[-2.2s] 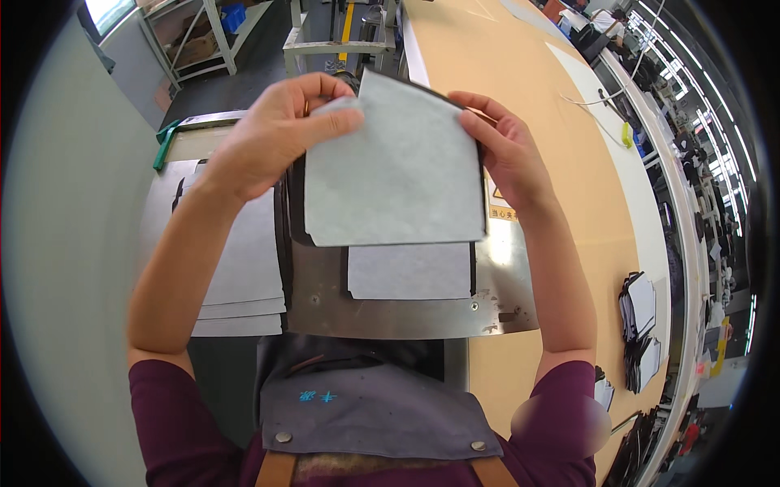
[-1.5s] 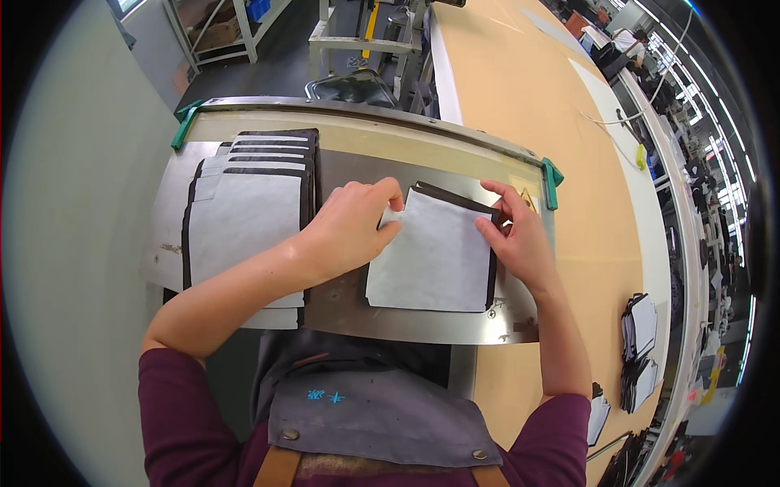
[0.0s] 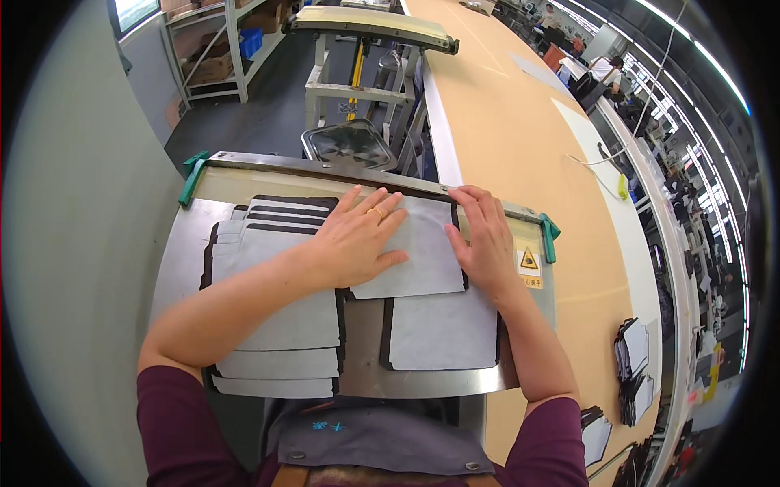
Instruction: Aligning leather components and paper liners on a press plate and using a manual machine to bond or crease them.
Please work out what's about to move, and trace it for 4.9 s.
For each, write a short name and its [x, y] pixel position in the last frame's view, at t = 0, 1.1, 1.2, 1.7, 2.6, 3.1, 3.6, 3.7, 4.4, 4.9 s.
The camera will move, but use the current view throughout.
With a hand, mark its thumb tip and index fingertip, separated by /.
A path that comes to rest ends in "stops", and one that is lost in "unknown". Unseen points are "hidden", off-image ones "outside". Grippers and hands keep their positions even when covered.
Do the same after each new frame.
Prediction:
leather piece with paper liner: [412, 247] [407, 247] [405, 246] [468, 275] [441, 328] stops
leather piece with paper liner: [275, 298] [275, 298] [275, 298] [275, 298] [273, 293] [366, 260] [419, 249] [423, 250] [411, 246] [406, 249]
left hand: [401, 253]/[401, 210] [391, 249]/[376, 206] [381, 236]/[364, 203] [430, 257]/[413, 247] [303, 234]/[300, 221] [377, 210]/[372, 190] [402, 261]/[397, 213] [403, 264]/[395, 209] [396, 256]/[392, 211] [390, 251]/[380, 207]

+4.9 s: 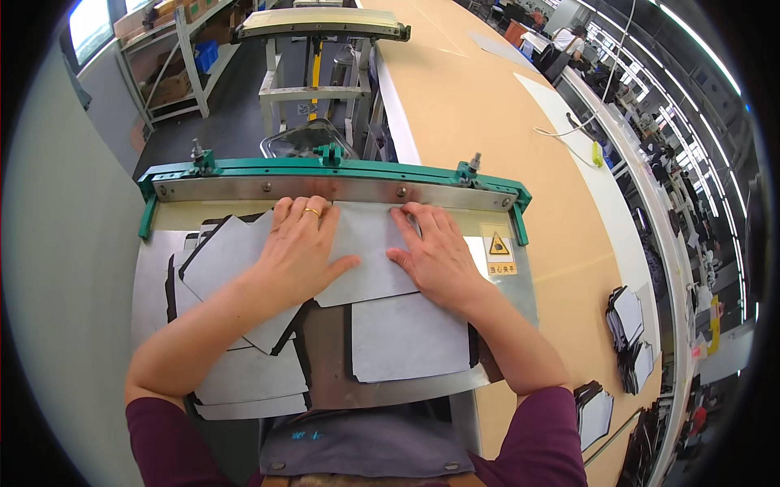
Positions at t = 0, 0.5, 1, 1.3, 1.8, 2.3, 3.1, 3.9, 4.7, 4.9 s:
leather piece with paper liner: [363, 253] [394, 238] [402, 326] [402, 336] [402, 336] [402, 336] [402, 336] hidden hidden hidden
leather piece with paper liner: [244, 274] [244, 274] [244, 274] [267, 280] [301, 237] [365, 253] [355, 252] [398, 326] [399, 338] [399, 338]
leather piece with paper liner: hidden hidden hidden hidden [232, 285] [232, 285] [232, 285] [232, 285] [251, 286] [314, 256]
left hand: [350, 256]/[333, 212] [357, 217]/[351, 196] [361, 313]/[352, 276] [283, 229]/[266, 196] [297, 159]/[291, 157] [362, 262]/[349, 213] [353, 259]/[330, 208] [360, 303]/[351, 283] [276, 239]/[270, 217] [300, 198]/[294, 177]
right hand: [393, 251]/[399, 210] [444, 188]/[443, 184] [437, 282]/[436, 249] [401, 316]/[389, 264] [354, 257]/[354, 202] [396, 248]/[406, 194] [382, 258]/[391, 213] [436, 295]/[436, 268] [292, 252]/[295, 235] [360, 215]/[363, 213]

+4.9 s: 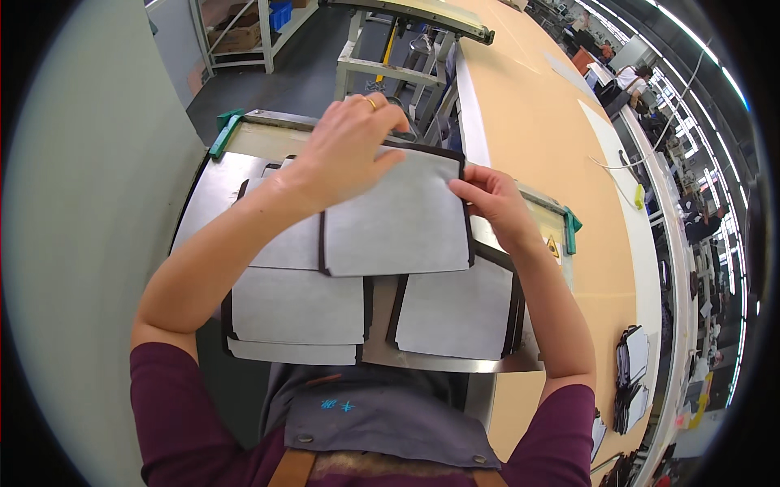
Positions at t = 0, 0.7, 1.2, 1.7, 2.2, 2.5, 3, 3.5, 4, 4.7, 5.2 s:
leather piece with paper liner: [396, 213] [438, 215] [435, 217] [430, 217] [430, 217] [499, 232] [459, 311] stops
leather piece with paper liner: [286, 237] [286, 237] [286, 237] [286, 237] [286, 237] [286, 237] [286, 237] [305, 216] [320, 96] [441, 219] [438, 216]
left hand: [401, 155]/[399, 135] [433, 232]/[425, 173] [429, 227]/[418, 168] [423, 216]/[403, 169] [397, 180]/[399, 162] [493, 180]/[508, 164] [356, 262]/[368, 222] [320, 262]/[325, 245] [328, 126]/[322, 118] [434, 247]/[433, 180] [438, 246]/[429, 177]
right hand: [446, 187]/[447, 187] [452, 224]/[464, 184] [449, 232]/[467, 192] [451, 233]/[465, 195] [460, 197]/[485, 155] [526, 171]/[519, 159] [491, 260]/[496, 229] [401, 229]/[391, 215] [482, 172]/[453, 177] [468, 213]/[481, 178] [455, 225]/[470, 189]

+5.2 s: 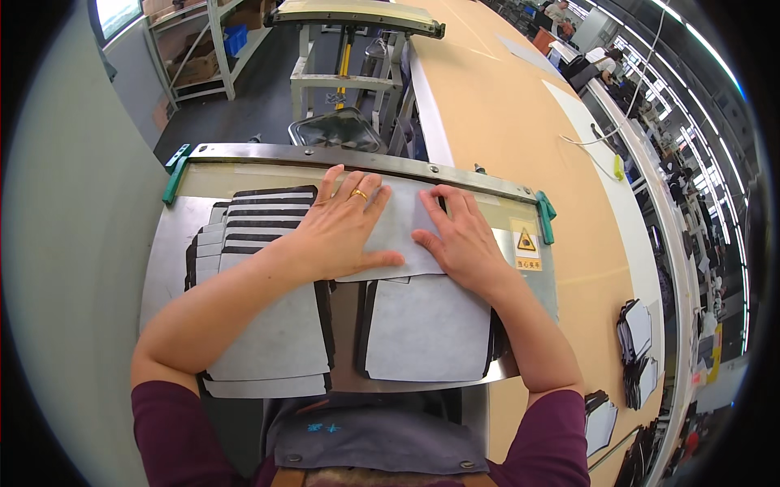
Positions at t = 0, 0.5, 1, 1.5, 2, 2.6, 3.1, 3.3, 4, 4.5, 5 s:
leather piece with paper liner: [395, 229] [382, 236] [431, 315] [426, 328] [426, 328] [426, 328] [426, 328] [426, 328] hidden hidden hidden
leather piece with paper liner: [266, 317] [266, 317] [266, 317] [256, 324] [381, 244] [393, 228] [385, 232] [389, 232] [424, 324] [423, 330] [423, 330]
leather piece with paper liner: hidden hidden hidden hidden [257, 310] [257, 310] [257, 310] [257, 310] [257, 310] [255, 314] [375, 239]
left hand: [400, 260]/[381, 189] [359, 215]/[344, 196] [380, 299]/[362, 286] [289, 277]/[282, 250] [361, 183]/[359, 166] [391, 245]/[381, 187] [371, 225]/[351, 189] [359, 210]/[342, 190] [376, 293]/[354, 272] [295, 263]/[285, 235] [356, 184]/[354, 161]
right hand: [416, 235]/[427, 194] [410, 225]/[423, 181] [464, 272]/[470, 255] [344, 290]/[337, 243] [417, 207]/[420, 172] [418, 231]/[425, 194] [418, 234]/[424, 195] [417, 226]/[432, 175] [468, 286]/[473, 258] [319, 270]/[313, 226] [430, 196]/[431, 192]

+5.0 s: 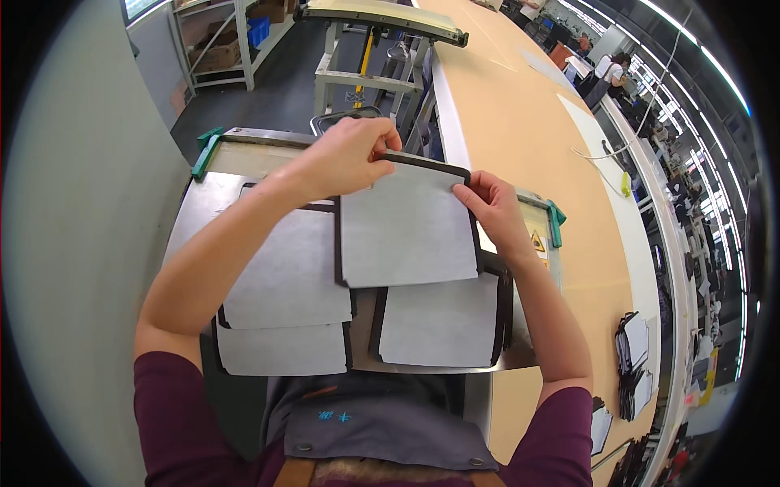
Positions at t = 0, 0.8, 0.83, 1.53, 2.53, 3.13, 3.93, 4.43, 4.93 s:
leather piece with paper liner: [406, 222] [420, 221] [422, 221] [438, 203] [441, 320] [441, 320] [441, 320] [441, 320] hidden
leather piece with paper liner: [283, 270] [283, 270] [283, 270] [283, 270] [284, 270] [415, 221] [407, 224] [457, 219] [435, 319]
left hand: [386, 174]/[384, 153] [418, 244]/[412, 185] [417, 243]/[411, 184] [429, 168]/[415, 161] [327, 216]/[323, 200] [409, 231]/[407, 186] [392, 211]/[368, 178] [434, 165]/[418, 159] [327, 219]/[325, 203]
right hand: [450, 192]/[451, 188] [437, 228]/[450, 191] [437, 228]/[450, 191] [489, 174]/[486, 160] [341, 229]/[341, 203] [456, 203]/[467, 171] [432, 230]/[444, 192] [514, 167]/[506, 163] [450, 253]/[451, 228]

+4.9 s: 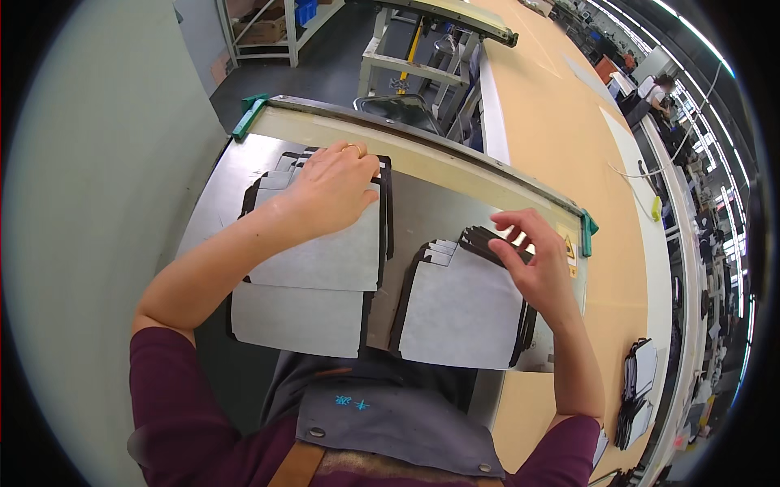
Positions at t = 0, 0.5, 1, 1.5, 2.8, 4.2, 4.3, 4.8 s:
leather piece with paper liner: [314, 237] [395, 214] [454, 213] [453, 209] [495, 179] hidden hidden hidden
stack of lined leather pieces: [463, 304] [463, 304] [463, 304] [463, 304] [463, 304] [485, 266] [480, 259] [621, 388]
left hand: [371, 193]/[371, 177] [410, 159]/[408, 139] [451, 225]/[452, 174] [446, 223]/[449, 166] [491, 142]/[481, 126] [407, 235]/[400, 180] [420, 253]/[417, 200] [500, 361]/[517, 335]
right hand: [489, 245]/[494, 219] [445, 175]/[442, 163] [485, 215]/[491, 183] [472, 217]/[489, 179] [549, 157]/[543, 155] [553, 309]/[589, 236] [536, 312]/[565, 242] [624, 402]/[636, 387]

